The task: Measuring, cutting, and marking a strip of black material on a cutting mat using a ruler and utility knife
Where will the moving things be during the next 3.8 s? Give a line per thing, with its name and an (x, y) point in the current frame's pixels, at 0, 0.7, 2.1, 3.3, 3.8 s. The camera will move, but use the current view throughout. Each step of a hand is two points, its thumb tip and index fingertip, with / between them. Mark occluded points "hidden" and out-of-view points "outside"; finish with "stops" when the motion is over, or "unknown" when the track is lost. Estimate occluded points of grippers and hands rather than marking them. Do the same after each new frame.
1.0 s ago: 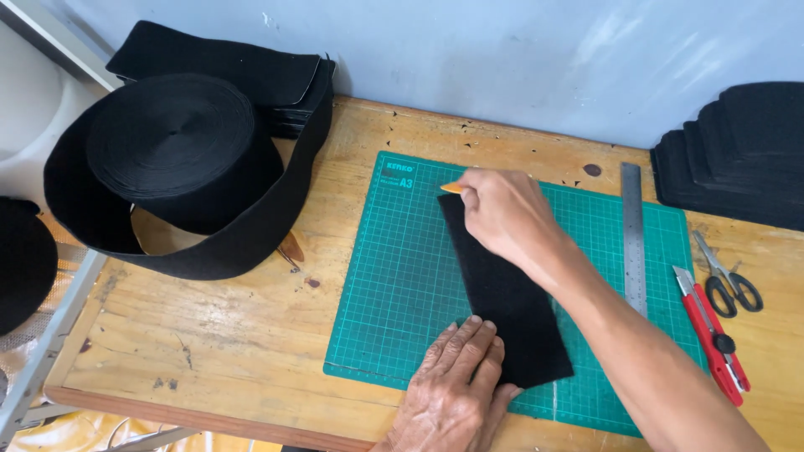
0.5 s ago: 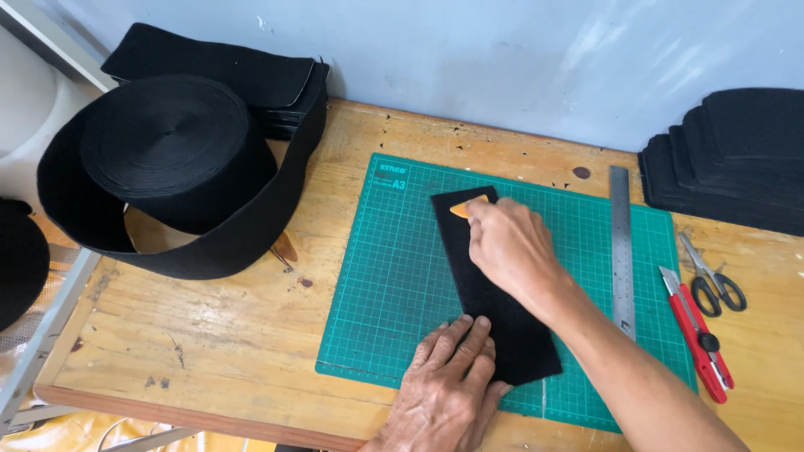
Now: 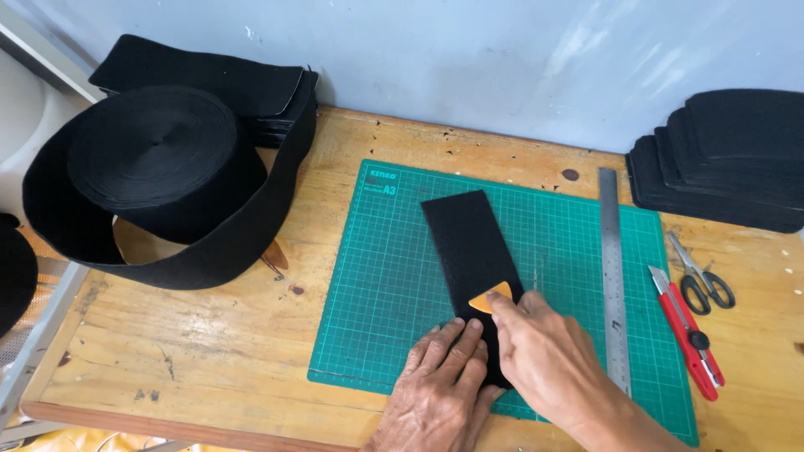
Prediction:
black rectangular fabric strip: (477, 282) (497, 338) stops
orange triangular tailor's chalk: (491, 298) (516, 225) (492, 270) (461, 234) (452, 232)
left hand: (504, 385)/(488, 348) (517, 397)/(487, 382) (518, 405)/(497, 322) stops
right hand: (501, 324)/(489, 295) (532, 234)/(516, 222) (501, 294)/(486, 273) (465, 259)/(459, 235) (459, 253)/(451, 229)

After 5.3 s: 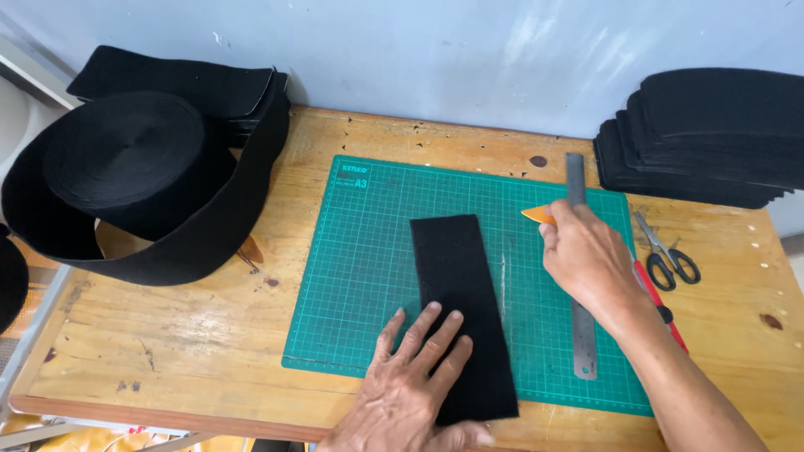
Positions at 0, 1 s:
black rectangular fabric strip: (462, 314) (403, 170)
left hand: (490, 432)/(468, 341) (387, 162)/(360, 144)
right hand: (546, 226)/(552, 224) (552, 242)/(553, 225)

